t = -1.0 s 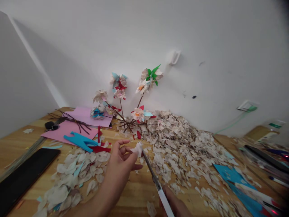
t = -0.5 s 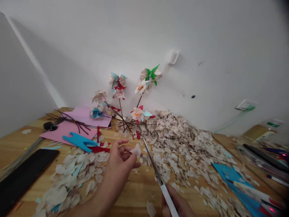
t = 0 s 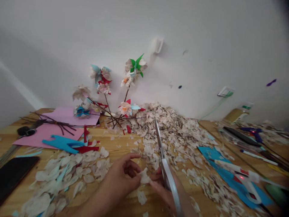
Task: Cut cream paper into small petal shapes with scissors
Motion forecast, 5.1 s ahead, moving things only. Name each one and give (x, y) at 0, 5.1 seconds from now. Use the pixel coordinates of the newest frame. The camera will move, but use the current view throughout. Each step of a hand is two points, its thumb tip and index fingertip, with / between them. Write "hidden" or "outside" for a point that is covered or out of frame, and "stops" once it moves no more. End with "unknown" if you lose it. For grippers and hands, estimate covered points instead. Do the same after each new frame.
white-handled scissors: (164, 162) (157, 162)
left hand: (143, 175)/(141, 158) (111, 154)/(114, 140)
right hand: (149, 180)/(156, 174) (154, 173)/(152, 173)

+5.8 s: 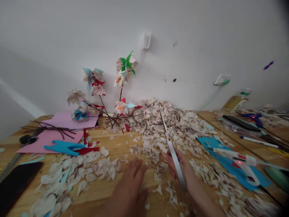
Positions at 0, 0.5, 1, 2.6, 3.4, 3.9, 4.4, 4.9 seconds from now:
white-handled scissors: (169, 143) (169, 143) hidden (199, 135) (193, 154) (176, 150) (182, 149) (181, 151)
small bunch of cream paper scraps: hidden hidden hidden hidden (173, 191) (168, 184) stops
left hand: (145, 194)/(150, 170) (151, 213)/(163, 191) (108, 161)/(119, 143) unknown

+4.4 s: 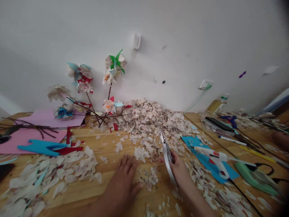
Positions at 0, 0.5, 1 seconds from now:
white-handled scissors: (165, 148) (164, 150) (160, 150)
left hand: (142, 188)/(143, 167) (141, 156)/(139, 147) (138, 159)/(135, 151)
right hand: (160, 156)/(163, 154) (159, 157)/(161, 155) (153, 161)/(158, 156)

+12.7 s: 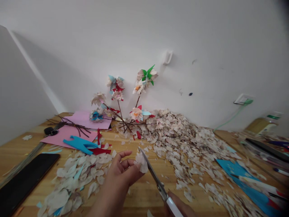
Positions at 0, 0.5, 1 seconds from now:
cream paper petal: (141, 162) (145, 162) (155, 182)
left hand: (141, 161)/(131, 153) (145, 165)/(133, 153) (153, 181)/(143, 163)

